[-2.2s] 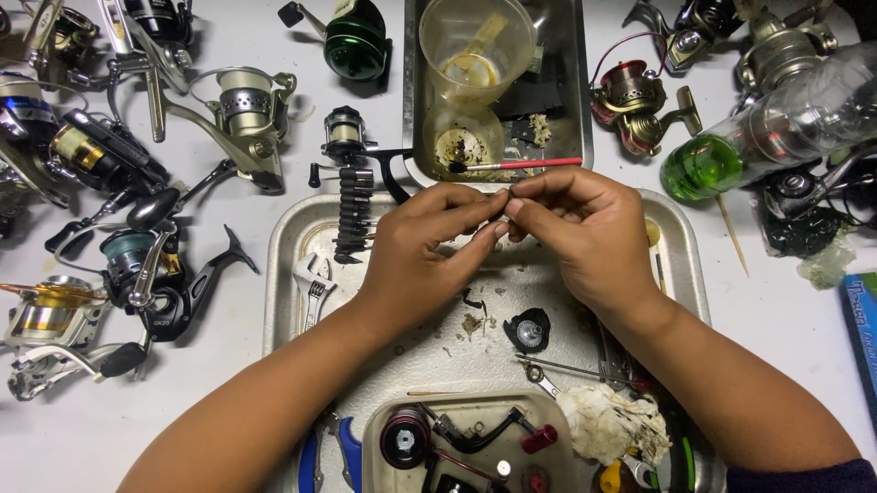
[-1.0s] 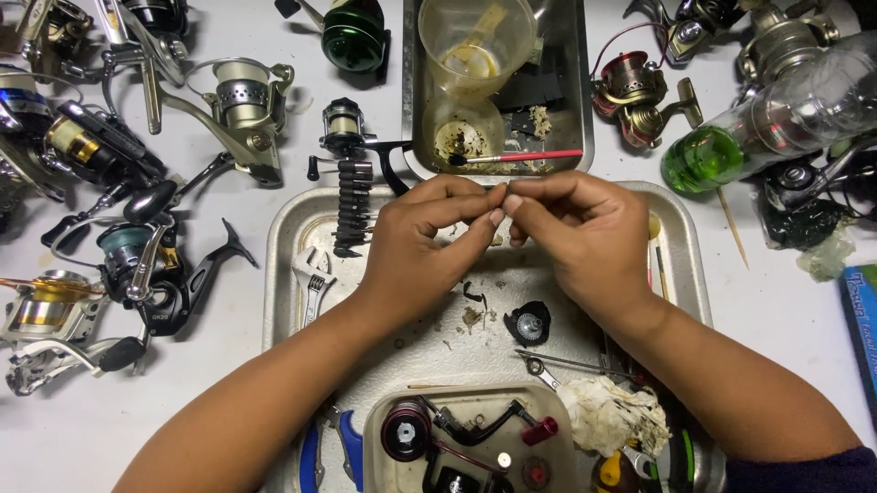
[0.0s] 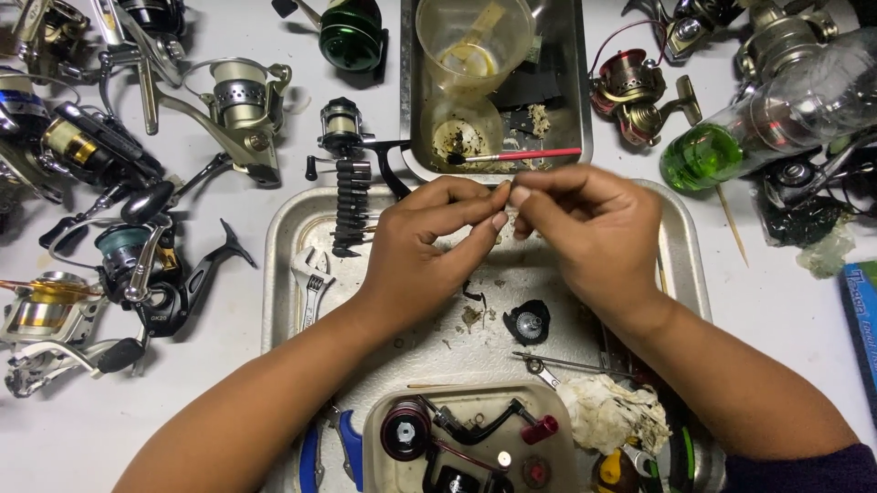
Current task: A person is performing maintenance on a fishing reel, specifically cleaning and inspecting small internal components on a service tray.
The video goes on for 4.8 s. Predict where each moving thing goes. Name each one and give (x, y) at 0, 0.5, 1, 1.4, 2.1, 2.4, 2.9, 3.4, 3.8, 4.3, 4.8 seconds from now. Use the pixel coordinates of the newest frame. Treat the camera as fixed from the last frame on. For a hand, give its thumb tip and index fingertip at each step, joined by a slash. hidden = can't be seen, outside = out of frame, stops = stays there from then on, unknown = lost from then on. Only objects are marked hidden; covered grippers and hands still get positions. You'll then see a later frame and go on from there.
small metal reel part: (511, 193) (516, 192) (510, 196) (515, 190) (485, 158) (485, 160) (497, 195) (501, 185) (512, 180) (513, 181) (518, 184)
left hand: (504, 216)/(512, 195) (507, 219)/(515, 197) (505, 216)/(512, 192) (504, 217)/(512, 193) (467, 178)/(473, 157) (469, 178)/(475, 158) (484, 194)/(488, 177) (487, 197)/(485, 167) (493, 205)/(498, 176) (502, 210)/(507, 182) (504, 215)/(509, 185)
right hand: (514, 196)/(516, 180) (522, 195)/(524, 176) (514, 208)/(516, 188) (517, 195)/(524, 176) (536, 171)/(529, 147) (526, 181)/(515, 159) (512, 200)/(520, 162) (522, 182)/(516, 182) (527, 180)/(520, 181) (526, 182)/(520, 184) (525, 188)/(519, 187)

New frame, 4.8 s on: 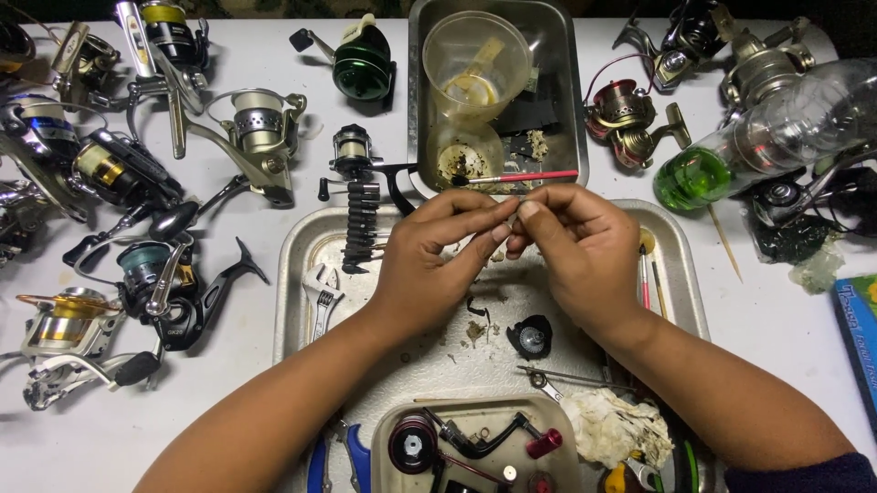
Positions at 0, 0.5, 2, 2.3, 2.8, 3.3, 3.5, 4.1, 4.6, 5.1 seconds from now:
small metal reel part: (519, 204) (525, 198) (527, 208) (534, 194) (528, 199) (524, 193) (525, 260) hidden hidden hidden
crumpled stained white tissue: (617, 426) (617, 426) (617, 426) (617, 426) (617, 426) (617, 426) (617, 426) (589, 429) (562, 304) (523, 281)
left hand: (506, 233)/(511, 205) (507, 236)/(520, 196) (515, 245)/(537, 190) (515, 249)/(534, 193) (520, 253)/(528, 189) (517, 218)/(526, 176) (517, 286)/(537, 255) (473, 308)/(483, 254) (478, 288)/(525, 247) (510, 288)/(505, 271)
right hand: (525, 208)/(520, 207) (533, 198)/(525, 198) (530, 205)/(522, 205) (546, 187)/(536, 188) (540, 190)/(532, 192) (530, 180)/(524, 188) (532, 256)/(528, 260) (598, 470)/(602, 415) (609, 328)/(615, 303) (527, 297)/(528, 284)

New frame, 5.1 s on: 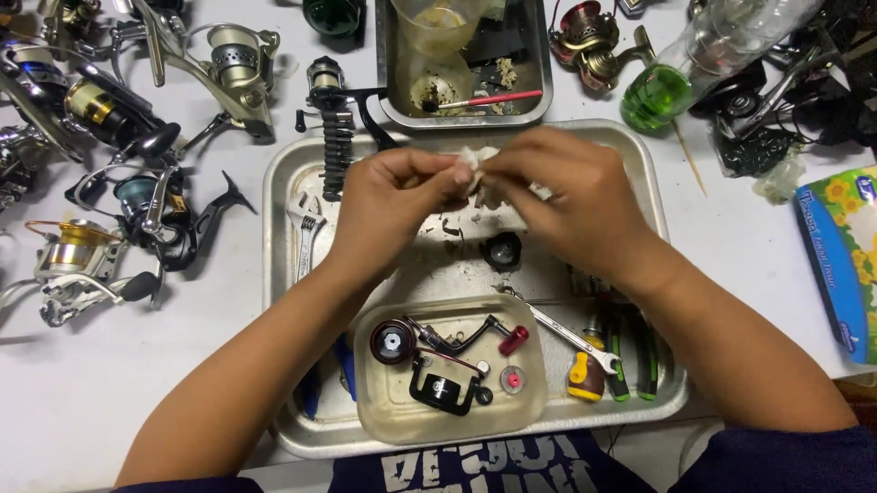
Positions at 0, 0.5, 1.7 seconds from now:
crumpled stained white tissue: (482, 175) (453, 243) (510, 192)
left hand: (467, 176)/(465, 166) (339, 149)/(363, 38) (518, 209)/(529, 134)
right hand: (483, 183)/(482, 170) (459, 234)/(444, 216) (546, 181)/(536, 169)

